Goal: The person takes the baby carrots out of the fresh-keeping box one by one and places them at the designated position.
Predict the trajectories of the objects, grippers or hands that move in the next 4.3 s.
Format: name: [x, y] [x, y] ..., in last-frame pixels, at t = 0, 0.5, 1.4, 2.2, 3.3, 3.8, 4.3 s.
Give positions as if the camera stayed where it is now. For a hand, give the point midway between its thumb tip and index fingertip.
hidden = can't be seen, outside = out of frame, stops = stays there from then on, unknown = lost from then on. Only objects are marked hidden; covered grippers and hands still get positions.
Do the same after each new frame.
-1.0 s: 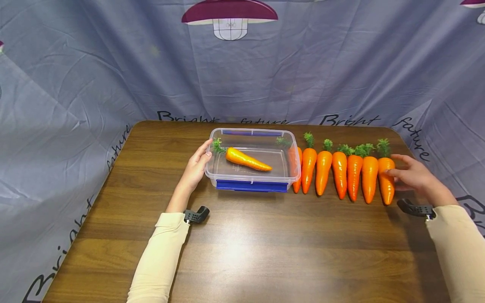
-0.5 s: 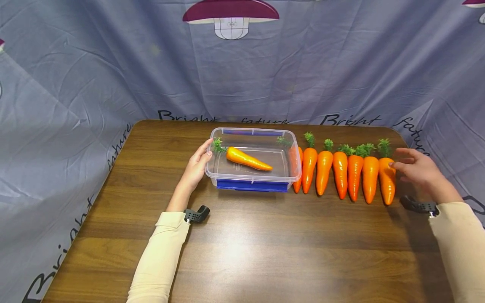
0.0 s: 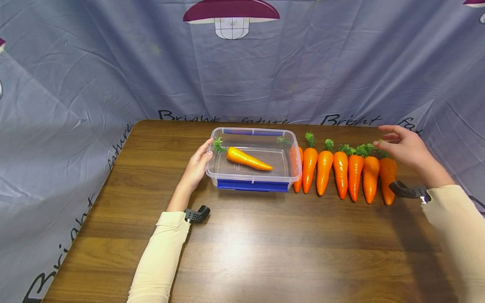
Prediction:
orange toy carrot with green top: [245, 159] [245, 159] [245, 159] [244, 159] [244, 160] [252, 149] hidden
right hand: [382, 135] [330, 126] [248, 145] [238, 153] [238, 152] [246, 138] unknown

